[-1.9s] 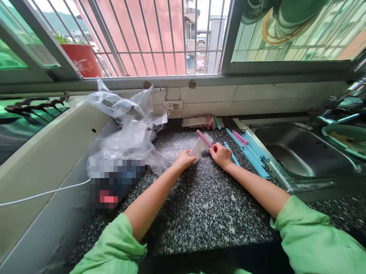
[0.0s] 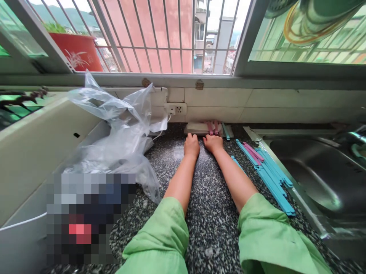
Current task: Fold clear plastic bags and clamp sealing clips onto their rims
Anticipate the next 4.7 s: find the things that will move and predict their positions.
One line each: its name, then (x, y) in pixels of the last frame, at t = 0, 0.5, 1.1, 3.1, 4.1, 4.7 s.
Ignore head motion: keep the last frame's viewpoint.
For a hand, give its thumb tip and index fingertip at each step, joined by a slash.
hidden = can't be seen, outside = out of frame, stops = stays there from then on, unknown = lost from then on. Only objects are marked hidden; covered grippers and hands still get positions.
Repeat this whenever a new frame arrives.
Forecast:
clear plastic bag: hidden hidden (164, 181) (207, 219) (226, 236) (231, 240)
left hand: (194, 140)/(196, 139) (197, 155)/(198, 155) (136, 186)/(137, 179) unknown
right hand: (204, 138)/(207, 139) (200, 158)/(201, 158) (194, 175)/(197, 176) (225, 200)/(224, 199) (237, 195)/(242, 202) (247, 202)/(240, 198)

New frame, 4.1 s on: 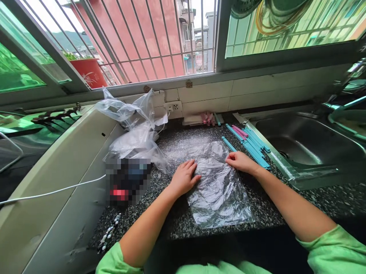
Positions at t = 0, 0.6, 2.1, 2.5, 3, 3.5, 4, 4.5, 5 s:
clear plastic bag: (217, 186) (220, 185) (215, 180) (220, 185) (219, 184) (211, 182) (206, 179) stops
left hand: (200, 174)/(197, 163) (205, 147)/(203, 143) (227, 198)/(224, 202) (202, 172)/(206, 170) (191, 175)/(196, 165) (183, 174)/(189, 168) (175, 175)/(187, 164) (199, 186)/(202, 176) (199, 186)/(201, 176)
right hand: (224, 160)/(228, 164) (226, 158)/(224, 158) (227, 160)/(226, 160) (228, 158)/(227, 158) (228, 156)/(227, 156) (224, 157)/(223, 157) (222, 156)/(222, 156) (221, 158)/(215, 156) (216, 161)/(211, 156)

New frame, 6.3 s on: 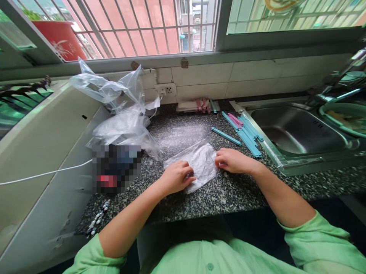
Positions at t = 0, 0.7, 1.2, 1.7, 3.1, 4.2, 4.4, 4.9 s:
clear plastic bag: (196, 164) (199, 161) (191, 152) (192, 150) (204, 170) (201, 160) (200, 160) (198, 168)
left hand: (194, 178)/(192, 176) (188, 150)/(186, 152) (178, 145)/(173, 148) (177, 145)/(172, 140) (191, 159)/(189, 162) (191, 154)/(189, 157) (190, 154)/(188, 157) (186, 157)/(187, 154)
right hand: (219, 165)/(218, 167) (218, 148)/(219, 147) (206, 151)/(207, 153) (212, 146)/(213, 149) (214, 152)/(216, 155) (208, 156)/(209, 156) (209, 157)/(208, 157) (210, 160)/(203, 165)

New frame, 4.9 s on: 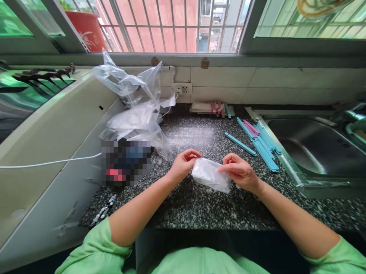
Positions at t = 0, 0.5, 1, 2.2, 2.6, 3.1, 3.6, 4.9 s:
clear plastic bag: (210, 174) (210, 175) (213, 170) (209, 166) (212, 176) (209, 166) (202, 162) (196, 164)
pink sealing clip: (250, 128) (250, 128) (250, 128) (250, 128) (250, 128) (250, 128) (250, 128) (200, 150)
left hand: (199, 161)/(200, 157) (198, 165)/(203, 167) (208, 164)/(206, 160) (202, 156)/(197, 157) (213, 167)/(209, 162) (211, 165)/(208, 166) (204, 158)/(202, 156) (198, 157)/(198, 157)
right hand: (225, 167)/(217, 171) (228, 161)/(221, 156) (220, 164)/(221, 168) (215, 173)/(218, 174) (220, 162)/(221, 165) (216, 170)/(219, 171) (238, 139)/(238, 142) (213, 156)/(213, 156)

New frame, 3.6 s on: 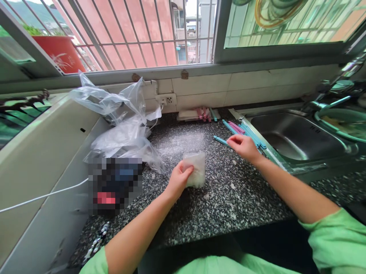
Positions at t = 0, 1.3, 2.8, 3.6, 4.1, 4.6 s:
clear plastic bag: (195, 170) (189, 173) (189, 176) (191, 179) stops
pink sealing clip: (235, 128) (191, 159) (193, 162) (193, 163) (193, 162) (198, 160)
left hand: (196, 166)/(194, 164) (190, 166)/(191, 165) (184, 157)/(186, 164) stops
right hand: (225, 142)/(226, 144) (204, 162)/(205, 162) (206, 165)/(205, 164) (205, 167)/(203, 168) (206, 167)/(203, 167) (210, 161)/(206, 161)

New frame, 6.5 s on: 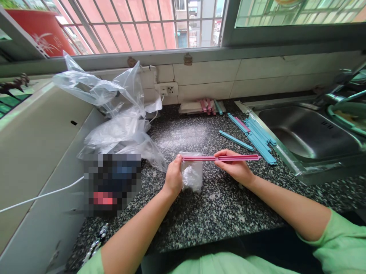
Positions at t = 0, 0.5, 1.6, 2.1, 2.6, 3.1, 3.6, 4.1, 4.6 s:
clear plastic bag: (192, 173) (194, 169) (200, 172) (197, 171) (197, 171) (196, 170) (200, 172) (203, 172) (204, 175)
pink sealing clip: (220, 158) (220, 158) (219, 161) (217, 161) (209, 161) (211, 159) (199, 164) (202, 168) (201, 168)
left hand: (181, 154)/(188, 158) (194, 160)/(192, 157) (202, 166)/(201, 162) (199, 162)/(201, 161) (198, 162)/(199, 163) (197, 162)/(197, 163) (202, 165)/(203, 166) (207, 170)/(207, 166) (204, 169)/(207, 170)
right hand: (214, 161)/(214, 158) (216, 161)/(216, 158) (214, 164)/(214, 161) (213, 164)/(212, 161) (216, 163)/(215, 162) (215, 162)/(213, 159) (215, 166)/(213, 161) (212, 169)/(210, 158) (211, 169)/(211, 165)

